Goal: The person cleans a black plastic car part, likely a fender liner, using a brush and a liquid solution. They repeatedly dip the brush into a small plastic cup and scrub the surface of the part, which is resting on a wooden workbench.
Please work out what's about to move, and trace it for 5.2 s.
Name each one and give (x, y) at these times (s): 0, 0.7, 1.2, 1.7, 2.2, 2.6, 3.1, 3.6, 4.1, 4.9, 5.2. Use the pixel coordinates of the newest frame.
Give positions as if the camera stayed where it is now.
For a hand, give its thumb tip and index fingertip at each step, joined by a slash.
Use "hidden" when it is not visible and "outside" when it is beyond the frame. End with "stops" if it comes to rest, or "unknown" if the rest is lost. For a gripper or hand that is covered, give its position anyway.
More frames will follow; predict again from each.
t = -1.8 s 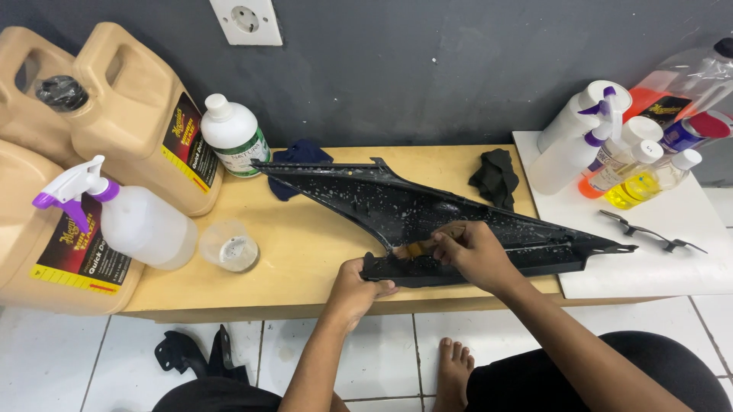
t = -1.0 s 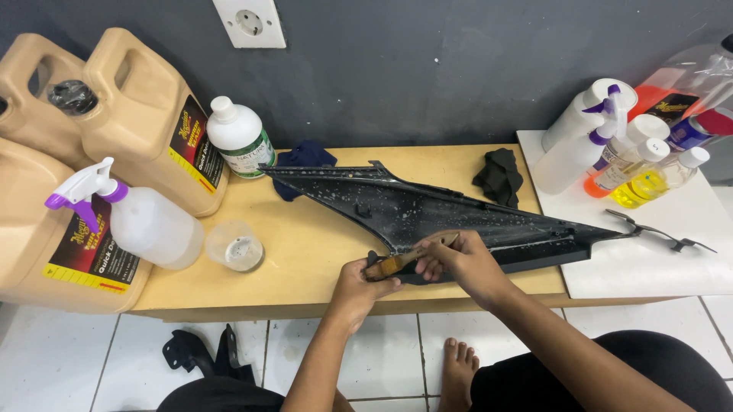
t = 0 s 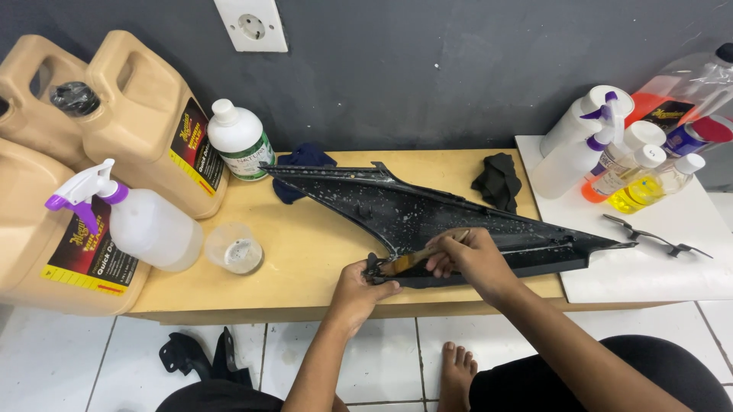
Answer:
small wooden-handled brush: (419, 255) (438, 256) (430, 251) (405, 258) (415, 252) (409, 257) (436, 252) (500, 253) (558, 241) (606, 231) (606, 232)
left hand: (403, 287)/(395, 268) (402, 292)/(394, 271) (401, 289)/(393, 270) (404, 287)/(394, 271) (402, 287)/(395, 272) (403, 288)/(395, 270) (400, 288)/(391, 272) (396, 280)/(378, 264) (395, 281)/(389, 271) stops
right hand: (434, 243)/(422, 252) (442, 242)/(439, 259) (438, 239)/(430, 246) (413, 254)/(399, 255) (422, 248)/(411, 250) (418, 249)/(405, 253) (445, 237)/(437, 250) (509, 239)/(511, 260) (563, 219)/(565, 238) (616, 204)/(618, 223) (621, 209)/(617, 220)

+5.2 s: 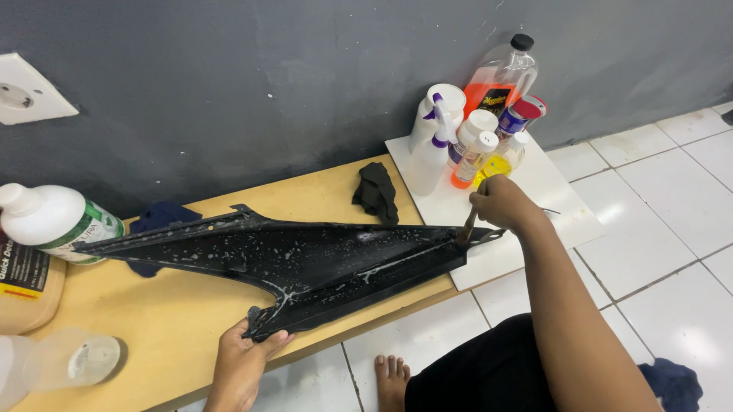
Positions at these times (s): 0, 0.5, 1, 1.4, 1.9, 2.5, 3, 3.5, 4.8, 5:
small wooden-handled brush: (470, 222) (490, 226) (477, 226) (501, 226) (475, 230) (515, 221) (491, 229) (502, 228) (458, 243) (466, 236)
right hand: (475, 199)/(475, 209) (487, 199)/(492, 200) (479, 203)/(483, 212) (499, 201)/(507, 205) (478, 207)/(482, 222) (529, 200)/(523, 212) (495, 208)/(496, 216) (512, 209)/(511, 216) (460, 225)/(460, 233) (469, 219)/(470, 229)

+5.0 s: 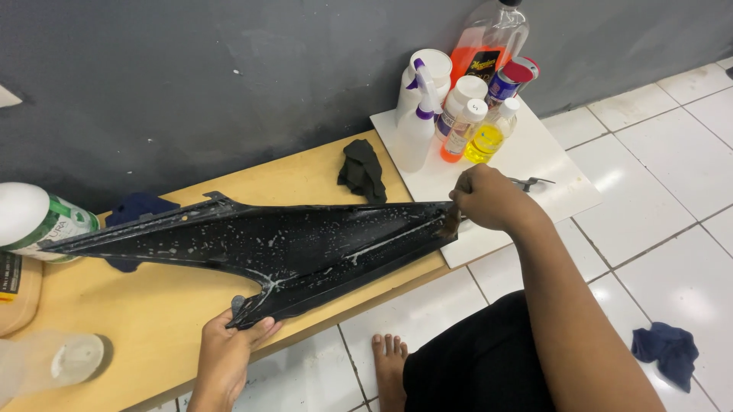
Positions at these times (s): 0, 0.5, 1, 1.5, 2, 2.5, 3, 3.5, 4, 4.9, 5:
small wooden-handled brush: (454, 213) (455, 204) (435, 212) (457, 201) (431, 215) (451, 205) (418, 223) (408, 231) (391, 241) (381, 247) (372, 253)
left hand: (273, 320)/(267, 307) (274, 316)/(265, 312) (271, 310)/(254, 316) (268, 309)/(253, 308) (269, 310)/(253, 314) (266, 309)/(233, 304) (268, 308)/(248, 314) (267, 309)/(252, 301) (268, 307)/(252, 316) (264, 307)/(233, 304) (266, 308)/(258, 301)
right hand: (456, 194)/(458, 205) (458, 196)/(455, 213) (437, 210)/(424, 222) (461, 190)/(455, 197) (429, 210)/(425, 227) (455, 194)/(455, 211) (413, 224)/(420, 237) (411, 220)/(410, 236) (389, 240)/(385, 253) (379, 248)/(387, 260) (366, 256)/(373, 269)

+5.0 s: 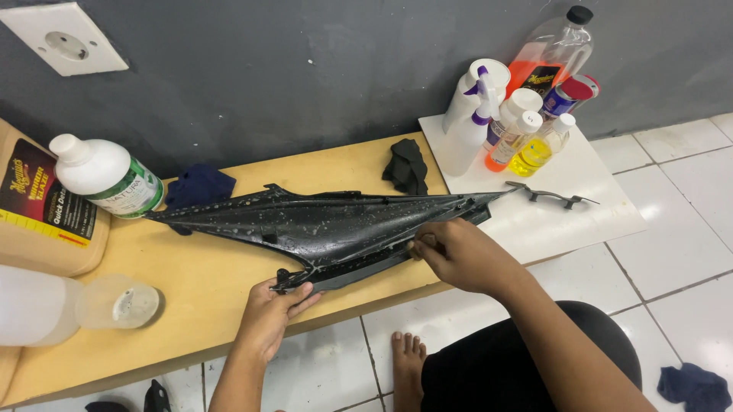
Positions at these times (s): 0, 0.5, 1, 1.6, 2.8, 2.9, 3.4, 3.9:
small wooden-handled brush: (419, 245) (444, 235) (408, 250) (406, 253) (398, 255) (386, 261) (355, 278) (377, 268)
left hand: (310, 285)/(301, 278) (309, 284)/(279, 276) (304, 276)/(297, 278) (306, 277)/(296, 283) (309, 278)/(307, 285) (310, 277)/(308, 284) (308, 281)/(307, 282) (306, 285)/(295, 282)
right hand: (413, 247)/(418, 261) (451, 227)/(453, 243) (405, 254)/(405, 263) (414, 249)/(413, 258) (400, 254)/(399, 253) (391, 265)/(390, 261) (364, 271)/(358, 268) (382, 271)/(378, 271)

